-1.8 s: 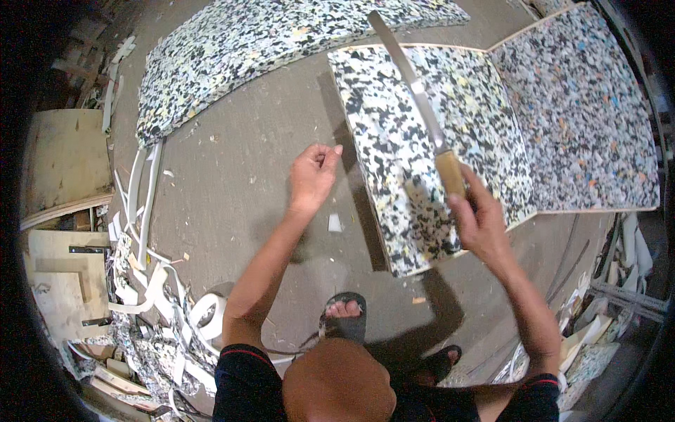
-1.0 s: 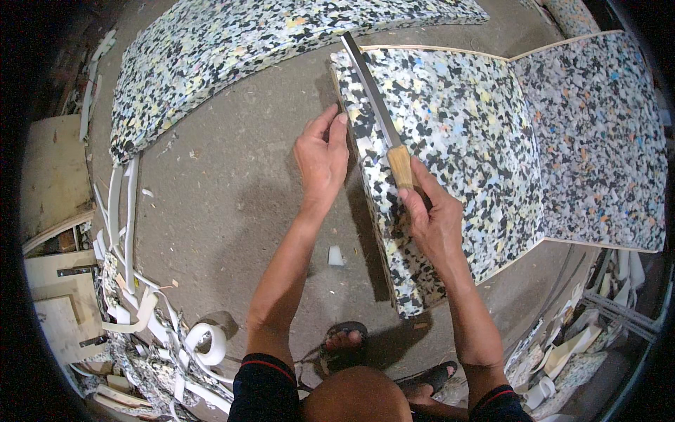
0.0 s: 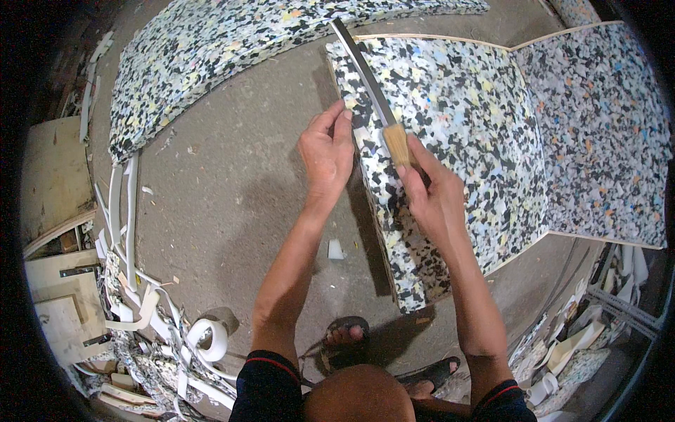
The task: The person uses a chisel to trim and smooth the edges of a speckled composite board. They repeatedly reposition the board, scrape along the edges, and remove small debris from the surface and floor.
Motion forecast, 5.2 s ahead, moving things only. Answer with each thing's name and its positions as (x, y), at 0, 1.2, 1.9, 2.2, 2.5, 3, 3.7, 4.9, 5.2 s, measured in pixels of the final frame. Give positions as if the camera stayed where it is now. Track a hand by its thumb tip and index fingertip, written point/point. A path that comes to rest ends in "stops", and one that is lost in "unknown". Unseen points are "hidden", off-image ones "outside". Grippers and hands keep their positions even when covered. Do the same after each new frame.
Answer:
long knife with wooden handle: (384, 109) (378, 95) (383, 102) (384, 106) (367, 81) (370, 92) (389, 132) (384, 145) (409, 199)
left hand: (344, 113)/(341, 106) (347, 121)/(348, 120) (352, 125)/(352, 123) (350, 127)/(350, 125) (350, 130)/(351, 130) (352, 131)/(351, 130) (351, 131)/(350, 129) (355, 146)/(350, 149) (357, 151)/(350, 153)
right hand: (406, 167)/(412, 139) (399, 147)/(406, 121) (405, 148)/(408, 123) (406, 152)/(410, 128) (396, 132)/(400, 107) (399, 142)/(400, 115) (413, 178)/(415, 148) (413, 197)/(414, 167) (434, 240)/(434, 212)

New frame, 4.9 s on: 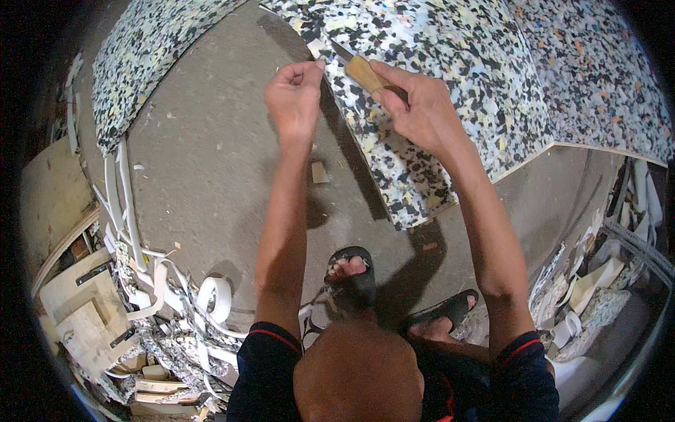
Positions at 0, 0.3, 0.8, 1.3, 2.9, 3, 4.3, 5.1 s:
long knife with wooden handle: (344, 53) (380, 100) (391, 121) (401, 141) (398, 171) (402, 174) (416, 203) (432, 228)
long speckled foam strip: (325, 63) (328, 71) (338, 84) (341, 102) (338, 115) (338, 116) (346, 124) (360, 148)
left hand: (318, 64)/(316, 69) (321, 68)/(317, 73) (328, 79)/(323, 83) (331, 86)/(324, 89) (330, 101)/(320, 99) (329, 102)/(320, 100) (337, 114)/(327, 112) (375, 176)/(361, 177)
right hand: (385, 99)/(382, 69) (417, 141)/(412, 110) (424, 163)/(419, 134) (432, 183)/(428, 152) (436, 214)/(432, 184) (439, 218)/(435, 189) (448, 249)/(447, 222) (456, 267)/(456, 240)

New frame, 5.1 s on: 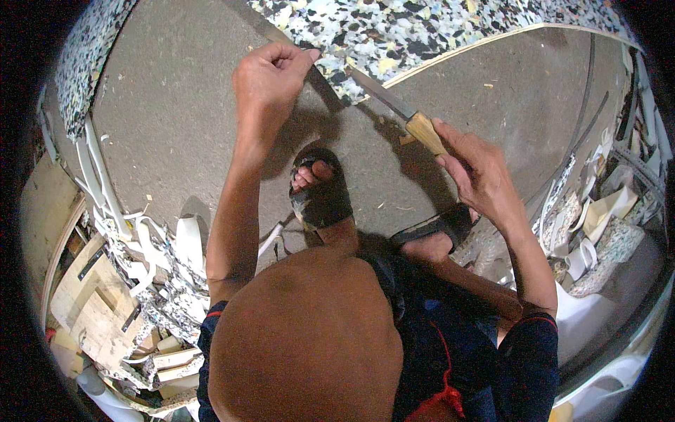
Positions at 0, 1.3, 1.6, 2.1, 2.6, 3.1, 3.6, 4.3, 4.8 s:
long knife with wooden handle: (399, 105) (386, 119) (417, 141) (432, 174) outside outside outside outside outside
long speckled foam strip: (290, 30) (283, 23) (270, 30) (265, 41) hidden hidden hidden hidden hidden
left hand: (313, 54)/(301, 62) (302, 51)/(298, 61) (288, 62)/(286, 70) (249, 55)/(251, 65) (43, 245)/(45, 240) (193, 40)/(197, 35) outside (208, 6)/(215, 3) outside
right hand: (440, 154)/(433, 118) (430, 170)/(422, 133) (459, 192)/(452, 158) (481, 220)/(472, 190) (495, 81)/(501, 31) outside outside outside outside

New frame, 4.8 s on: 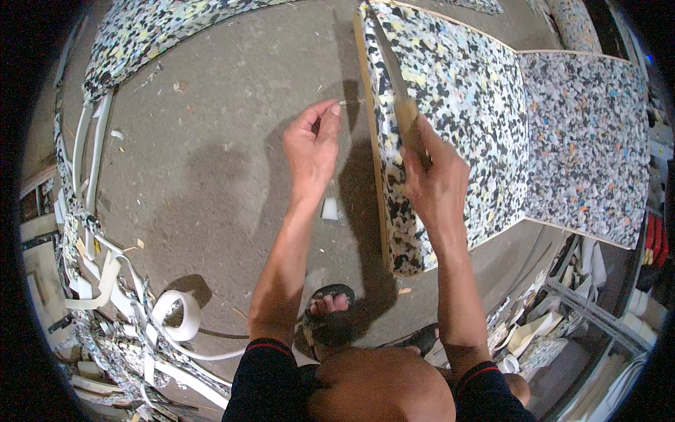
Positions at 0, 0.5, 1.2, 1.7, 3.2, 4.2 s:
long knife with wooden handle: (399, 84) (395, 86) (394, 105) (398, 142) (408, 225) (408, 250)
thin speckled foam strip: hidden hidden (368, 53) (368, 53) (378, 141) (376, 176)
left hand: (335, 108)/(336, 105) (337, 108)/(339, 105) (343, 105)/(340, 102) (356, 117)/(353, 112) (376, 146)/(371, 145) (378, 187)/(371, 185)
right hand: (407, 142)/(421, 113) (403, 148)/(417, 121) (405, 174)/(416, 141) (405, 209)/(418, 176) (415, 278)/(425, 251) (415, 303)/(426, 280)

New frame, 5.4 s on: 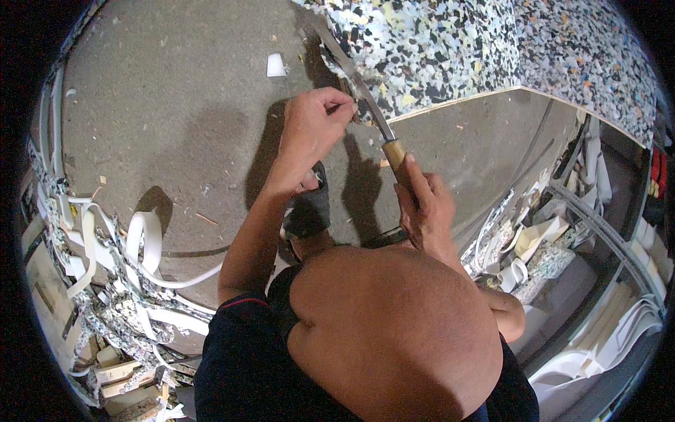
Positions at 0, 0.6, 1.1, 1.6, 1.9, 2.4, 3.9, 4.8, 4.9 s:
long knife with wooden handle: (381, 120) (378, 122) (372, 122) (372, 127) (378, 158) (470, 48) (441, 7) (448, 9) (454, 11)
thin speckled foam strip: (337, 72) (335, 77) (336, 81) (337, 77) (335, 80) (305, 4) outside (272, 0) outside
small white foam piece: (276, 65) (276, 65) (276, 65) (276, 65) (276, 65) hidden hidden outside outside
left hand: (350, 106)/(346, 103) (342, 102)/(340, 101) (350, 108)/(348, 107) (352, 110)/(349, 110) (340, 107)/(339, 108) (311, 73)/(306, 64) (310, 8)/(307, 8) (313, 37)/outside (312, 41)/(306, 7)
right hand: (399, 184)/(405, 152) (399, 190)/(404, 159) (398, 193)/(402, 162) (399, 197)/(402, 168) (403, 216)/(405, 191) (457, 120)/(474, 100) (428, 61)/(442, 48) (430, 57)/(444, 48) (432, 55)/(444, 48)

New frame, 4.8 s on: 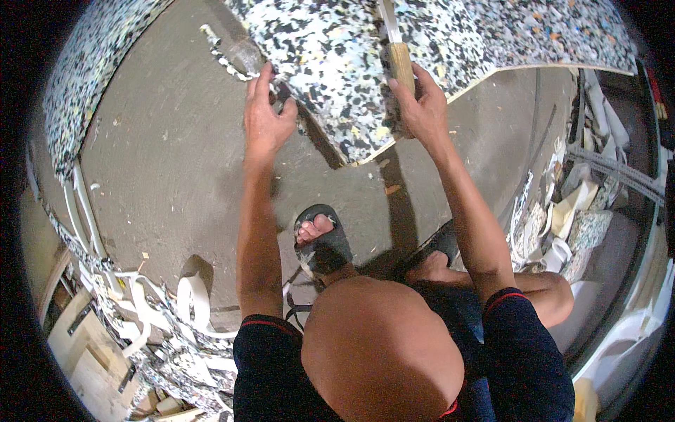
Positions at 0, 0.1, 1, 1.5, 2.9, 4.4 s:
long knife with wooden handle: (392, 27) (398, 26) (492, 68) (460, 100) (565, 58) (505, 77)
wooden chair seat padded with speckled foam: (454, 32) (454, 32) (454, 32) outside outside (418, 26)
thin speckled foam strip: (243, 76) (243, 73) (104, 141) stops
small white foam piece: (246, 56) (250, 64) (131, 130) stops
left hand: (288, 99)/(268, 66) (289, 103)/(272, 75) (154, 172)/(148, 171) (304, 91)/(312, 98) (429, 58)/(386, 28) (291, 127)/(314, 117)
right hand: (392, 81)/(405, 65) (394, 79)/(405, 65) (455, 116)/(466, 113) (445, 123)/(438, 120) (533, 102)/(526, 105) (453, 112)/(448, 115)

